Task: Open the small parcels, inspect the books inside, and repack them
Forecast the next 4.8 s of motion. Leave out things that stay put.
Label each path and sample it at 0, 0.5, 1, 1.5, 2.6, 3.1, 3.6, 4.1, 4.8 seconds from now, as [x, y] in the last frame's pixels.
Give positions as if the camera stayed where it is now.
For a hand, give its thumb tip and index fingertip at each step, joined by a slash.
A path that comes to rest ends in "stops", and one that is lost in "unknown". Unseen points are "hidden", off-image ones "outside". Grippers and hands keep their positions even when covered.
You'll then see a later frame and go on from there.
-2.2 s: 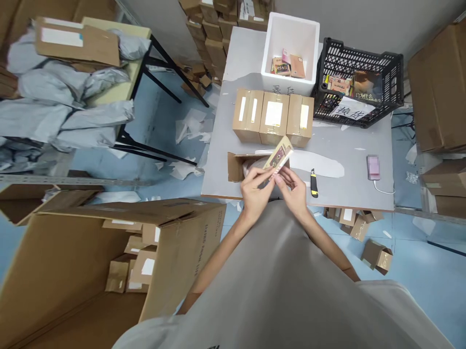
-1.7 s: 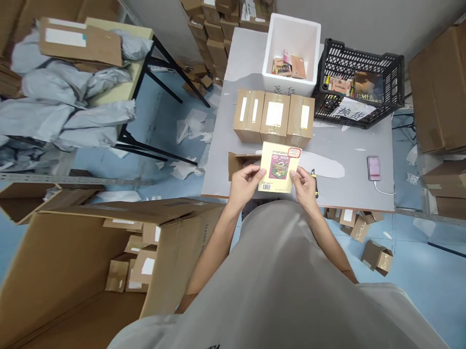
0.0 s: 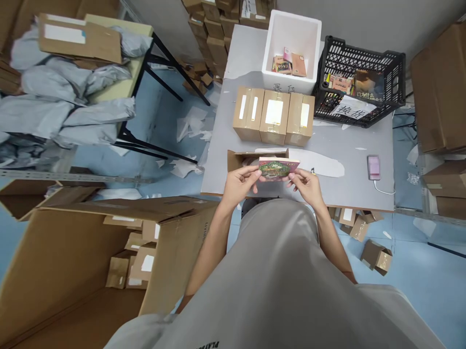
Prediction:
small yellow and pink book: [277, 169] [269, 167] [270, 163] [278, 162] [289, 166] [269, 158] [261, 161] [277, 169] [278, 160]
left hand: [262, 172]/[262, 169] [254, 167]/[257, 165] [258, 171]/[254, 167] [276, 176]/[275, 171] [296, 187]/[297, 180] [264, 158]/[264, 153] [267, 164]/[268, 161] [264, 165]/[263, 166] [262, 156]/[265, 158]
right hand: [288, 174]/[285, 175] [290, 171]/[280, 170] [288, 169]/[287, 174] [280, 171]/[280, 167] [281, 163]/[269, 161] [271, 172]/[271, 162] [270, 175]/[263, 170] [289, 167]/[289, 166] [290, 159]/[288, 167]

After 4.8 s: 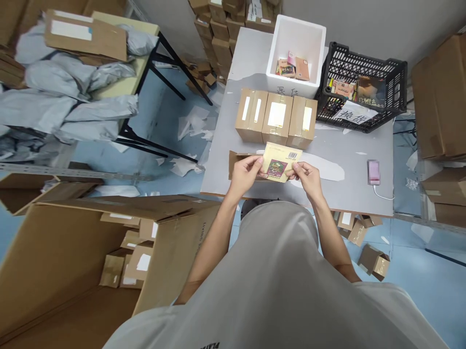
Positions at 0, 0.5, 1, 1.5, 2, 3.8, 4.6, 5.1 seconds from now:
small yellow and pink book: [280, 163] [278, 171] [289, 100] [290, 71] stops
open cardboard box with wrapping: [248, 162] [248, 162] [248, 162] [258, 166] [264, 177] [405, 255] hidden hidden
left hand: [264, 158]/[267, 161] [268, 170]/[263, 157] [284, 105]/[281, 87] [225, 147]/[226, 151] [234, 177]/[239, 176] unknown
right hand: [292, 162]/[290, 170] [289, 176]/[289, 162] [301, 100]/[306, 91] [296, 155]/[296, 157] [297, 178]/[291, 174] [445, 277]/[432, 272] [374, 229]/[361, 218] [316, 203]/[307, 197]

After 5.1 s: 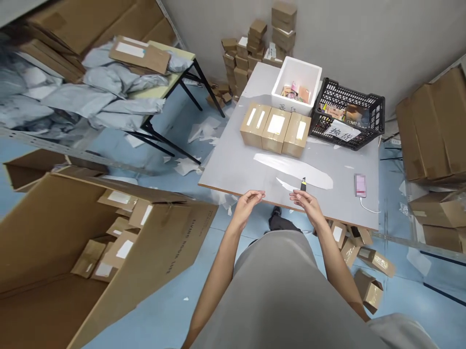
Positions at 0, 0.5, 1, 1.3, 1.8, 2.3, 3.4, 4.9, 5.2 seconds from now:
cardboard parcel with two white strips: [255, 123] [255, 123] [255, 123] [256, 128] [249, 133] [254, 170] [270, 179] [263, 175] [264, 178]
left hand: [263, 195]/[260, 197] [255, 160]/[254, 164] [248, 135]/[250, 136] [261, 138]/[254, 129] [250, 148]/[244, 136] [238, 185]/[242, 172] [251, 170]/[249, 172] [238, 163]/[243, 168] [238, 171]/[243, 174]
right hand: [296, 195]/[292, 192] [277, 154]/[278, 152] [273, 141]/[274, 142] [269, 147]/[270, 149] [272, 155]/[272, 158] [276, 163]/[277, 165] [285, 170]/[285, 170] [284, 171]/[286, 172] [281, 181]/[285, 178]

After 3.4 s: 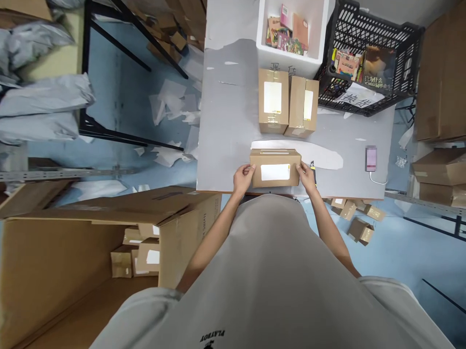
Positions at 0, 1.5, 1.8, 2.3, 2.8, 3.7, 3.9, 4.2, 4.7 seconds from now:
cardboard parcel with two white strips: [275, 168] [267, 165] [267, 166] [269, 166] [264, 175] [265, 174] [264, 175] [265, 174] [265, 165]
left hand: [254, 166]/[252, 166] [238, 162]/[243, 163] [238, 168]/[245, 169] [242, 167]/[248, 175] [245, 170]/[239, 169] [257, 176]/[233, 163] [247, 180]/[237, 171] [254, 189]/[243, 171] [240, 169]/[242, 167]
right hand: [296, 165]/[294, 160] [296, 166]/[294, 161] [291, 173]/[292, 165] [287, 181]/[286, 168] [275, 190]/[279, 178] [275, 188]/[282, 175] [277, 193]/[284, 175] [275, 190]/[279, 176] [287, 172]/[283, 175]

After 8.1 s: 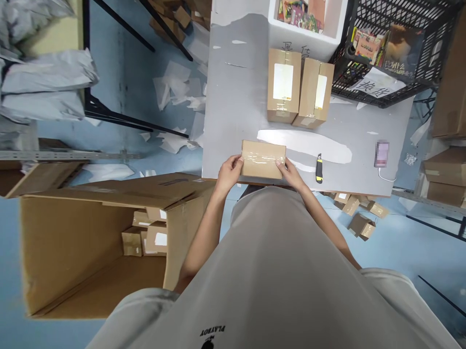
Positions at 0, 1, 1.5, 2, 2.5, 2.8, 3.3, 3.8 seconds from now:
cardboard parcel with two white strips: [263, 160] [277, 162] [268, 163] [285, 167] [281, 166] [272, 160] [288, 160] [286, 160]
left hand: [243, 158]/[246, 157] [257, 158]/[254, 156] [247, 156]/[245, 158] [264, 155]/[263, 161] [268, 162]/[262, 156] [261, 157]/[255, 154] [260, 153]/[260, 159] [267, 158]/[265, 158]
right hand: [276, 160]/[272, 154] [301, 162]/[295, 158] [293, 159]/[288, 164] [313, 158]/[312, 157] unknown

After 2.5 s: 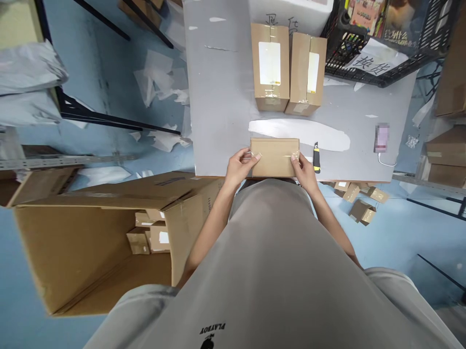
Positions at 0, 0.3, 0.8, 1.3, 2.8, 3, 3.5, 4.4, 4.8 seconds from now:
cardboard parcel with two white strips: [275, 158] [265, 152] [283, 152] [280, 151] [262, 156] stops
taped cardboard parcel with wide label: [270, 66] [270, 66] [270, 66] [270, 66] [270, 66] [268, 66] [262, 56] [266, 58] [266, 58]
taped cardboard parcel with narrow label: [307, 74] [307, 74] [307, 74] [307, 74] [307, 74] [305, 70] [300, 62] stops
left hand: [261, 155]/[254, 149] [253, 150]/[246, 147] [252, 146]/[253, 152] [259, 151]/[258, 151] unknown

